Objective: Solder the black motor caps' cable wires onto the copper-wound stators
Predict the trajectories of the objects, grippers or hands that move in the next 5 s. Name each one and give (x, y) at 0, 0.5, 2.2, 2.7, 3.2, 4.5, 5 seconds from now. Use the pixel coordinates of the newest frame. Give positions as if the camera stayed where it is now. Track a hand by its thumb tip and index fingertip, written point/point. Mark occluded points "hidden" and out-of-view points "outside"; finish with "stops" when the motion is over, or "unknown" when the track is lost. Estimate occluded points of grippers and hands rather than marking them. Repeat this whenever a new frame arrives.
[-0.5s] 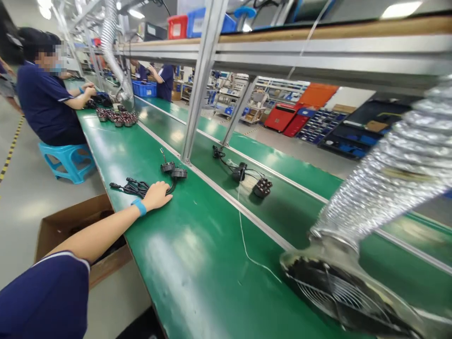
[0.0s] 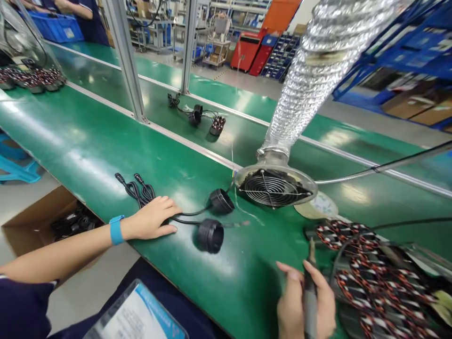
soldering iron: (310, 297) (306, 297) hidden hidden (307, 290) (348, 293) (299, 264)
black motor cap with cable: (221, 202) (222, 203) (222, 202) (224, 211) (222, 214) (216, 245) (216, 245)
black motor cap with cable: (210, 235) (216, 249) hidden (203, 248) (209, 280) stops
thin solder wire: (232, 155) (232, 155) (232, 155) (232, 155) (232, 155) (226, 157) (219, 145)
left hand: (177, 227)/(182, 213) (145, 197)/(152, 198) (220, 203)/(215, 204) (151, 214)/(159, 197) (144, 181)/(158, 181) (246, 241)/(229, 239) (252, 228)/(245, 227)

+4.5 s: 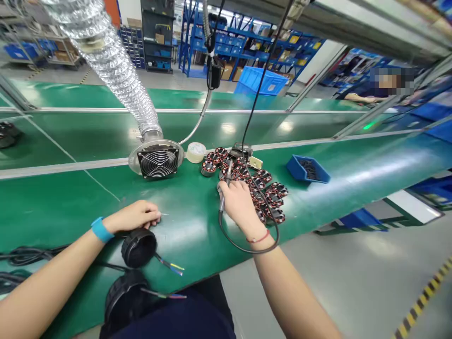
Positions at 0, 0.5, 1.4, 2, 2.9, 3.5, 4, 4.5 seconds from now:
soldering iron: (225, 191) (196, 199) (189, 209) (184, 212) (179, 210) (182, 208) (177, 208) (182, 206)
copper-wound stator: hidden (179, 210) (175, 212) (170, 215) (168, 208) (172, 205) (166, 209) (171, 206)
thin solder wire: (81, 168) (62, 164) (74, 161) (62, 161) (72, 161) (70, 165) (72, 163) (98, 160)
left hand: (164, 215)/(156, 225) (163, 202)/(164, 204) (164, 216)/(161, 218) (156, 209)/(153, 214) (157, 207)/(153, 215) (164, 211)/(160, 220) (157, 190)/(156, 197) (159, 204)/(160, 205)
right hand: (224, 191)/(220, 186) (191, 208)/(181, 190) (182, 219)/(175, 196) (176, 225)/(169, 202) (166, 218)/(169, 198) (166, 213)/(174, 194) (165, 217)/(166, 199) (171, 215)/(171, 196)

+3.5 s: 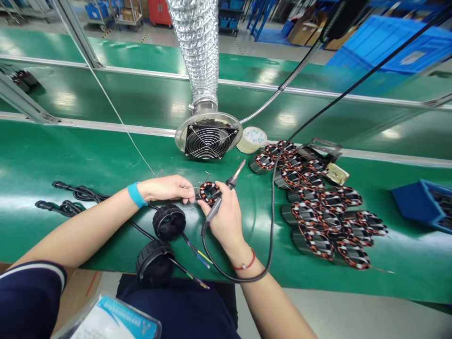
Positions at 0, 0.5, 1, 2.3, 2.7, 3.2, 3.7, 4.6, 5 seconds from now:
soldering iron: (220, 200) (215, 199) (221, 198) (231, 206) (233, 206) (234, 207) (236, 210) (243, 209) (241, 209)
black motor cap with cable: (169, 221) (169, 221) (169, 221) (175, 208) (176, 209) (178, 211) (180, 211) (176, 209) (174, 203)
thin solder wire: (120, 121) (121, 116) (142, 113) (144, 118) (137, 123) (146, 116) (146, 118) (152, 119) (146, 121)
left hand: (201, 197)/(193, 204) (197, 173)/(194, 179) (199, 190)/(198, 190) (203, 199)/(191, 209) (205, 191)/(204, 192) (205, 195)/(202, 199) (208, 193)/(204, 199) (208, 200)/(203, 206) (205, 191)/(201, 195)
right hand: (200, 199)/(214, 182) (199, 203)/(205, 184) (205, 203)/(211, 184) (210, 198)/(222, 181) (211, 198)/(223, 182) (213, 199)/(226, 186) (212, 199)/(229, 185) (215, 197)/(230, 181) (223, 193)/(231, 180)

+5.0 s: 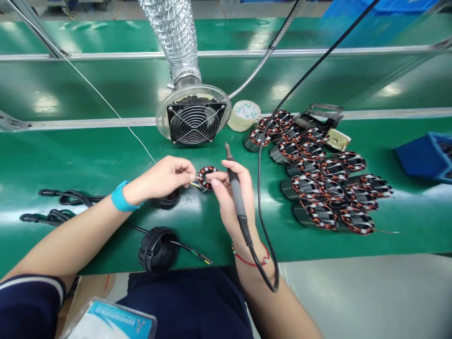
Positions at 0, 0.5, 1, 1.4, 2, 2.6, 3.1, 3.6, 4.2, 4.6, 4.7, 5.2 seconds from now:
soldering iron: (236, 193) (247, 220) (247, 221) (245, 221) (245, 219) (245, 207) (221, 190) (216, 187) (219, 187) (217, 185) (218, 183) (251, 218)
thin solder wire: (113, 110) (113, 117) (121, 123) (122, 125) (122, 125) (120, 123) (111, 122) (126, 108) (124, 108) (105, 109) (108, 113) (120, 123)
left hand: (196, 180)/(192, 185) (190, 173)/(191, 178) (189, 173)/(190, 177) (188, 173)/(191, 177) (188, 173)/(191, 176) (187, 172)/(191, 176) (188, 171)/(189, 175) (194, 173)/(193, 178) (198, 175)/(194, 184) (189, 174)/(187, 180) stops
right hand: (215, 179)/(223, 164) (224, 204)/(231, 195) (220, 206)/(229, 197) (219, 206)/(228, 197) (220, 206)/(229, 197) (221, 188)/(225, 166) (204, 181)/(209, 161) (200, 181)/(207, 160) (202, 179)/(210, 161) (202, 180)/(207, 160) (203, 177)/(206, 159) (228, 205)/(233, 182)

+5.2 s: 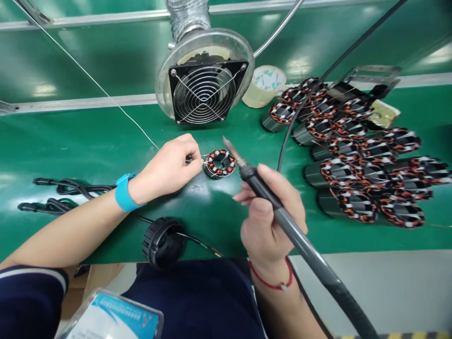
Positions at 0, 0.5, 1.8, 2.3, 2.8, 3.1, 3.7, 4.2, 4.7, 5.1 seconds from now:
soldering iron: (279, 212) (273, 222) (271, 220) (243, 178) (229, 178) (236, 177) (235, 180) (239, 175) (267, 233) (266, 235)
thin solder wire: (106, 93) (126, 111) (127, 113) (116, 104) (107, 96) (113, 86) (109, 91) (114, 93) (127, 108) (132, 114)
left hand: (198, 161)/(196, 169) (197, 162)/(196, 169) (198, 159)/(196, 167) (198, 158)/(196, 166) (201, 159)/(200, 170) (207, 165)/(209, 172) (198, 161)/(202, 168) (196, 160)/(197, 164) (198, 164)/(197, 170) (198, 163)/(196, 169)
right hand: (247, 195)/(254, 166) (241, 202)/(246, 191) (239, 201)/(249, 185) (221, 169)/(225, 145) (213, 169)/(219, 144) (215, 169)/(225, 144) (215, 177)/(216, 149) (217, 166)/(225, 140) (235, 211)/(248, 199) (236, 213)/(245, 202)

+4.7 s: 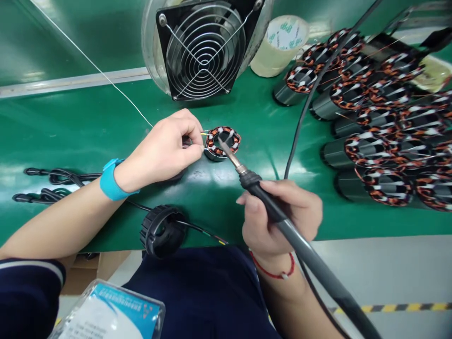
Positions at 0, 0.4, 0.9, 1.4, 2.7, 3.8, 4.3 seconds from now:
soldering iron: (281, 221) (280, 224) (275, 220) hidden (235, 164) (248, 163) (251, 162)
copper-wound stator: (222, 143) (222, 143) (222, 143) (222, 143) (215, 161) (221, 163) (175, 143)
black motor cap with cable: (172, 176) (174, 176) (174, 175) (174, 176) (161, 166) (161, 172) (124, 136)
thin solder wire: (102, 73) (111, 82) (121, 93) (120, 94) (36, 56) (25, 36) outside
left hand: (197, 146)/(196, 153) (198, 144)/(195, 151) (200, 145)/(198, 152) (200, 144)/(197, 151) (203, 142)/(190, 149) (211, 158)/(192, 162) (166, 102)/(158, 116)

